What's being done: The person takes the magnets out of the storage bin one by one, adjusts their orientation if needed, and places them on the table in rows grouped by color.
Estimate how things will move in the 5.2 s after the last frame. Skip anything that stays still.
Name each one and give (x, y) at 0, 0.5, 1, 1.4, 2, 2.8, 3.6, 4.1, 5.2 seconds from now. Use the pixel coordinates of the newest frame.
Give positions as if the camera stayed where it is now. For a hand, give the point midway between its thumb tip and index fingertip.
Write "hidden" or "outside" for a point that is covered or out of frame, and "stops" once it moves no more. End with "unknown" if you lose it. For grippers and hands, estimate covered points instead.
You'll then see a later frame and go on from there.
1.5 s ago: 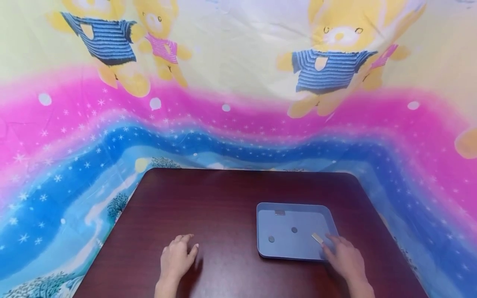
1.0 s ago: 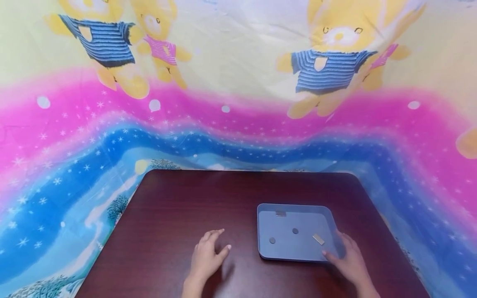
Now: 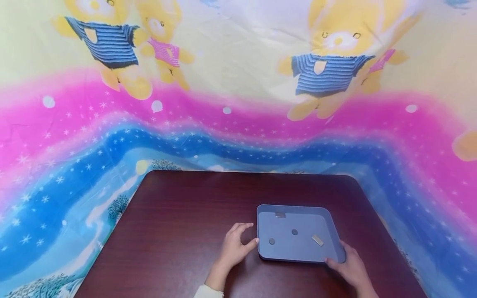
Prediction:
left hand: (258, 233) (269, 226) (278, 223) (282, 220) (284, 220) (285, 222) (286, 225) (283, 226) (281, 228)

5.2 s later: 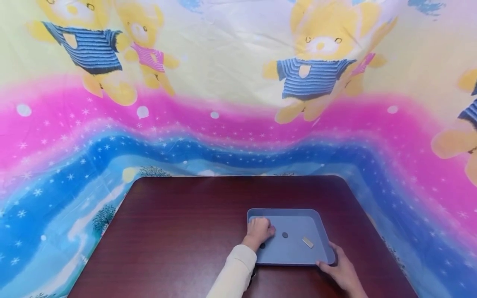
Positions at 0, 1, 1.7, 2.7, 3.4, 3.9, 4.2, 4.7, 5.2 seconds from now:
rectangular silver magnet: hidden (270, 228) (261, 230) (234, 222) (229, 220) stops
left hand: (273, 231) (274, 230) (265, 231) (237, 223) (233, 222) (233, 223) (234, 222) (232, 221) (244, 226)

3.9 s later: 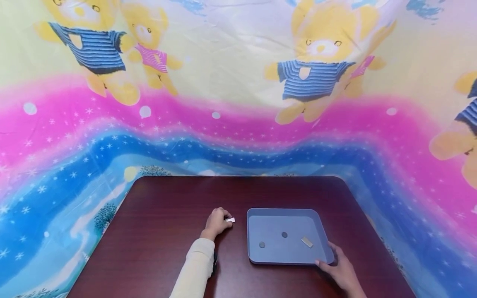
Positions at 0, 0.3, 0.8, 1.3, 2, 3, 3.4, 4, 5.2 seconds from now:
left hand: (233, 223) (234, 222) (232, 220) (244, 225) (268, 227) (301, 240) (304, 244) (309, 246) (316, 252)

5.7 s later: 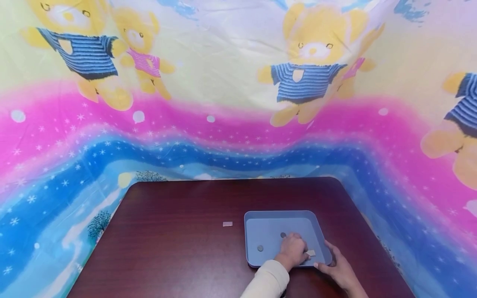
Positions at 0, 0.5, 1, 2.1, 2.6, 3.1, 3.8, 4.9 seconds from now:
rectangular silver magnet: (310, 252) (310, 254) (310, 251) (287, 246) (266, 242) (248, 237) (221, 234) (200, 226)
left hand: (312, 256) (312, 258) (313, 255) (288, 249) (267, 245) (250, 240) (222, 236) (201, 229)

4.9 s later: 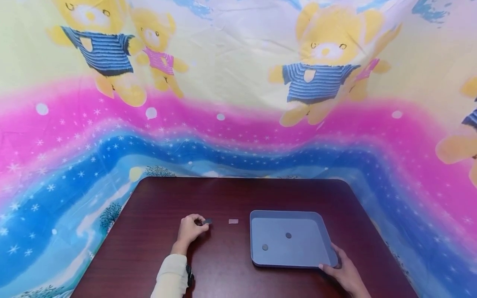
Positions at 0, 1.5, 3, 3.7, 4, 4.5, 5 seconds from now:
left hand: (207, 225) (203, 222) (237, 226) (259, 231) (269, 232) (279, 233) (284, 233)

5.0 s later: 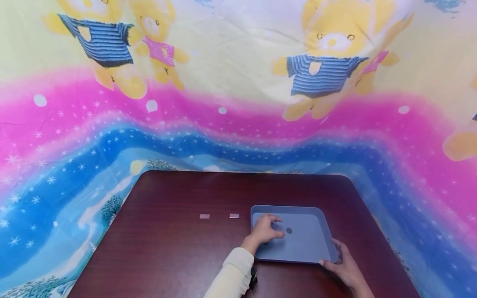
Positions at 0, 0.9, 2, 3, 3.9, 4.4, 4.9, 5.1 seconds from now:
round dark magnet: (289, 230) (289, 230) (290, 233) (290, 235) (289, 231) (289, 235) (282, 238) (278, 238)
left hand: (286, 229) (291, 231) (294, 235) (294, 237) (293, 233) (294, 237) (286, 241) (282, 241)

